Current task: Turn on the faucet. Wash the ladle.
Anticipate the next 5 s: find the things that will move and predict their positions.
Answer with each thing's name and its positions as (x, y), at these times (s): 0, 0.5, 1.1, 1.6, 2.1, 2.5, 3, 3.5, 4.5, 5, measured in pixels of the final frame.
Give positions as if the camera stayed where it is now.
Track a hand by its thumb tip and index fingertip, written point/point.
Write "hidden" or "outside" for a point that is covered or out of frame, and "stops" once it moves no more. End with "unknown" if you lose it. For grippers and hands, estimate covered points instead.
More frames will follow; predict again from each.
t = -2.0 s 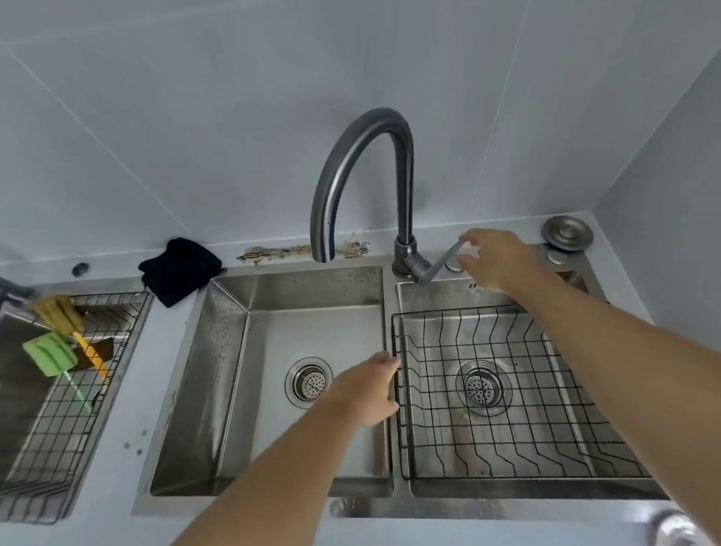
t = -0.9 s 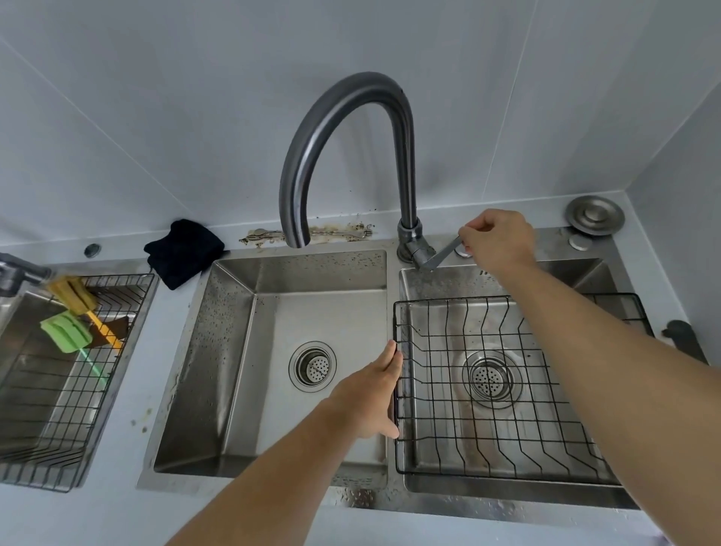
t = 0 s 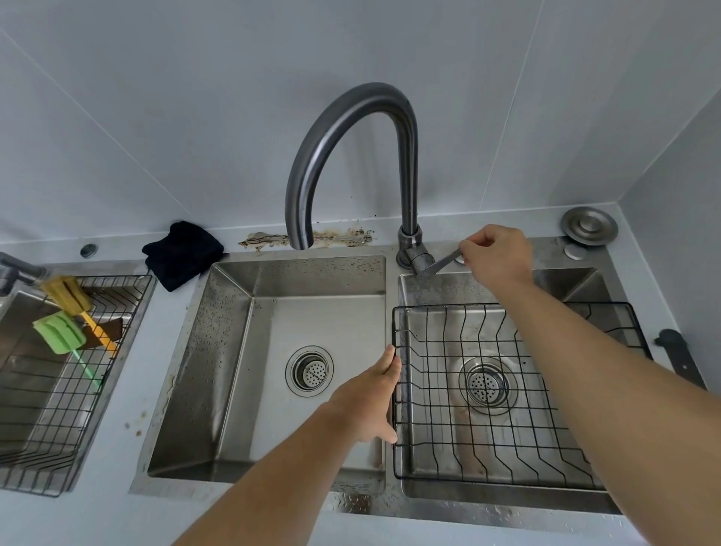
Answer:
twisted metal bar spoon with fork end: (321, 239) (321, 239) (321, 239) (321, 239) (321, 239) (321, 239) (321, 239) (321, 239) (321, 239) (247, 215)
left hand: (393, 432)/(399, 347) (393, 435)/(398, 348) (392, 435)/(398, 348) (391, 435)/(398, 348) (391, 435)/(397, 348) (391, 435)/(398, 348) (395, 421)/(401, 353) (347, 419)/(356, 385) (262, 259)/(268, 257) (281, 228)/(285, 238)
right hand: (464, 242)/(462, 245) (466, 245)/(462, 249) (466, 245)/(463, 249) (465, 247)/(463, 250) (464, 247)/(462, 252) (464, 248)/(462, 250) (458, 267)/(470, 249) (396, 323)/(399, 313) (340, 245)/(340, 244) (346, 233)/(349, 241)

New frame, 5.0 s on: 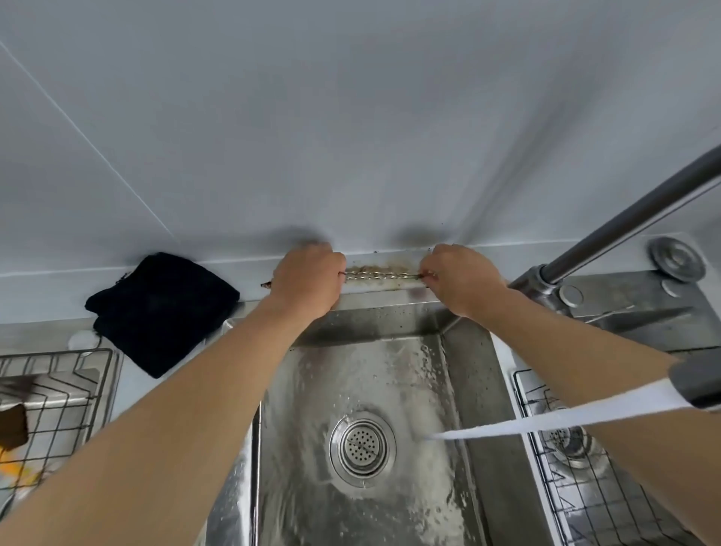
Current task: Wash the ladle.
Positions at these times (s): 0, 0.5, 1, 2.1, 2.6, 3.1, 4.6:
twisted metal bar spoon with fork end: (377, 276) (380, 274) (397, 292) (428, 475) (406, 516) (403, 511) (422, 514)
left hand: (337, 265)/(336, 276) (333, 271)/(332, 284) (330, 290)/(335, 296) (345, 454)/(344, 461) (336, 510)/(331, 542) (352, 524)/(365, 531) (405, 519)/(411, 517)
right hand: (428, 271)/(427, 280) (434, 270)/(424, 266) (451, 279)/(450, 286) (494, 415)/(483, 411) (468, 446)/(457, 435) (451, 452)/(449, 437) (461, 422)/(452, 422)

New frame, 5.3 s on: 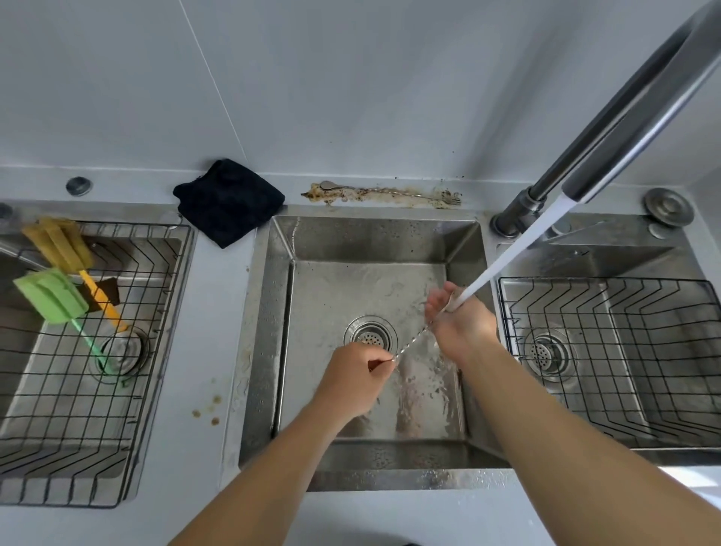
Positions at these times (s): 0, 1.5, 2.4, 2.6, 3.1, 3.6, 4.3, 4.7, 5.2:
twisted metal bar spoon with fork end: (409, 344) (413, 331) (413, 294) (428, 300) (434, 297) (449, 297) (466, 301) (491, 308) (497, 311)
left hand: (391, 359)/(397, 370) (391, 340)/(392, 349) (455, 296)/(437, 292) (453, 301)/(439, 296) (455, 299)/(464, 302) (447, 293)/(460, 295) (450, 292)/(462, 295) (470, 296)/(471, 297) (469, 290)/(471, 303)
right hand: (453, 295)/(443, 288) (466, 295)/(457, 302) (479, 295)/(466, 294) (483, 303)/(474, 304) (485, 313)/(473, 308) (508, 308)/(500, 306) (522, 310)/(521, 308) (535, 309)/(518, 310) (532, 312)/(522, 309)

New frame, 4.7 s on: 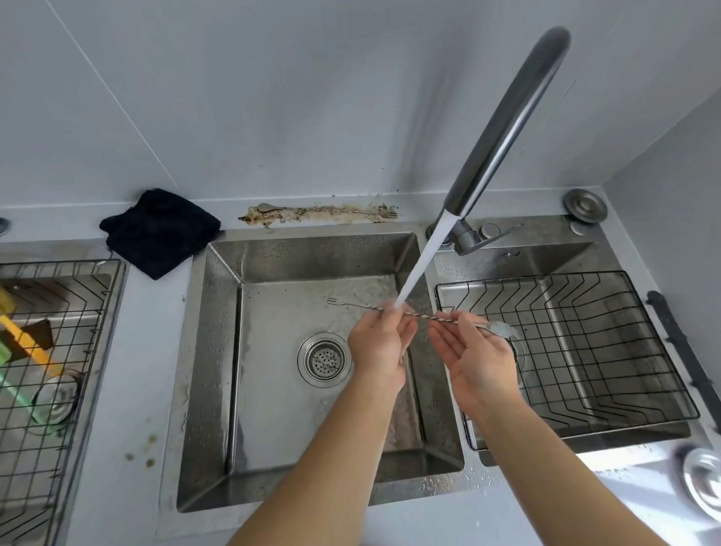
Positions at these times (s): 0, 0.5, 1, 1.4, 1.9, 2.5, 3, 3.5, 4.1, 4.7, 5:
twisted metal bar spoon with fork end: (421, 316) (427, 319) (429, 320) (428, 317) (453, 323) (474, 330) (440, 337) (369, 373) (333, 404) (330, 414) (331, 414)
left hand: (403, 306)/(405, 307) (400, 301)/(403, 313) (384, 295)/(404, 311) (380, 302)/(400, 308) (391, 309)/(389, 315) (386, 321)/(395, 317) (365, 332)/(366, 338) (331, 391)/(337, 380) (293, 411)/(300, 417) (289, 421)/(298, 420) (290, 418)/(300, 416)
right hand: (460, 314)/(445, 316) (458, 316)/(448, 315) (460, 317)/(451, 314) (457, 317)/(452, 310) (483, 321)/(477, 321) (511, 335)/(521, 329) (482, 330)/(479, 333) (402, 356)/(399, 359) (363, 398)/(361, 402) (362, 410)/(361, 411) (363, 408)/(360, 414)

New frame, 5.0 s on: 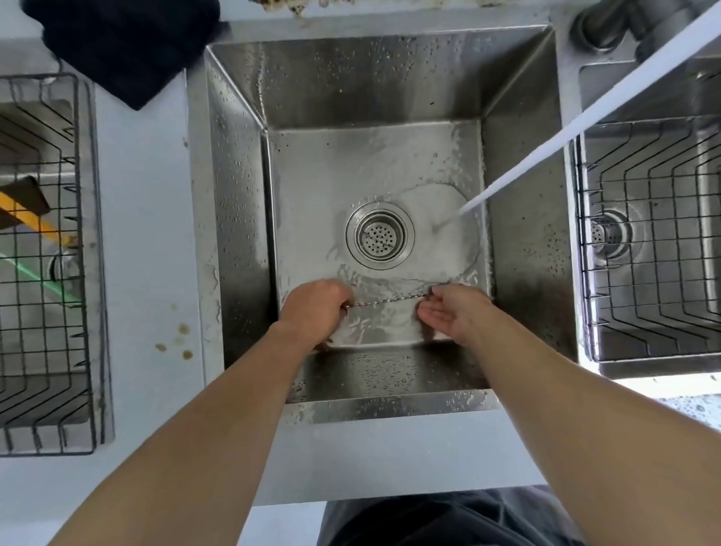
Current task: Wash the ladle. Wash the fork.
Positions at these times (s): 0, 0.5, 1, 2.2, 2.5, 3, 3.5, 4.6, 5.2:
twisted metal bar spoon with fork end: outside outside outside outside outside outside (426, 67) (419, 200) (428, 200)
left hand: (342, 303)/(352, 301) (347, 296)/(360, 292) (355, 248)/(357, 243) outside outside/(350, 0) outside (354, 60)/(354, 72) (344, 216)/(345, 226) (362, 220)/(365, 230)
right hand: (428, 295)/(424, 302) (442, 282)/(434, 292) (510, 247)/(492, 248) outside outside outside (499, 41)/(494, 56) (504, 165)/(486, 157) (529, 150)/(504, 157)

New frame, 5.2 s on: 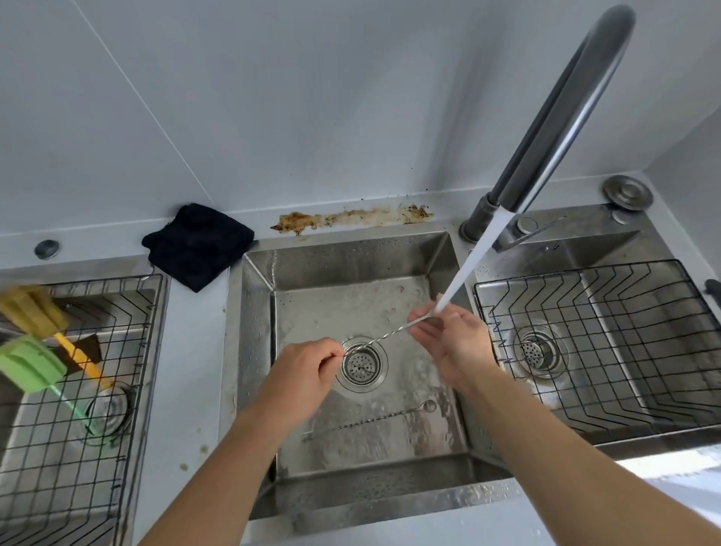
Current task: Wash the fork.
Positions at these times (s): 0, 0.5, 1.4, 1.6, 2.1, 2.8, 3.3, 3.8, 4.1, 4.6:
twisted metal bar spoon with fork end: (382, 337) (382, 337) (387, 353) (386, 354) (383, 347) (383, 310) (404, 300) (427, 303) (439, 305) (458, 306)
left hand: (338, 353)/(340, 360) (340, 363)/(345, 367) (352, 382)/(352, 390) (350, 385)/(348, 392) (342, 365)/(347, 362) (430, 312)/(437, 317) (443, 304)/(439, 299) (439, 301)/(431, 300) (441, 298)/(444, 303) (441, 295)/(442, 300)
right hand: (438, 303)/(423, 309) (433, 303)/(427, 311) (433, 300)/(436, 313) (434, 298)/(434, 314) (428, 308)/(428, 317) (452, 304)/(452, 310) (468, 309)/(472, 314) (489, 316)/(501, 318) (490, 315)/(490, 307) (509, 309)/(494, 308)

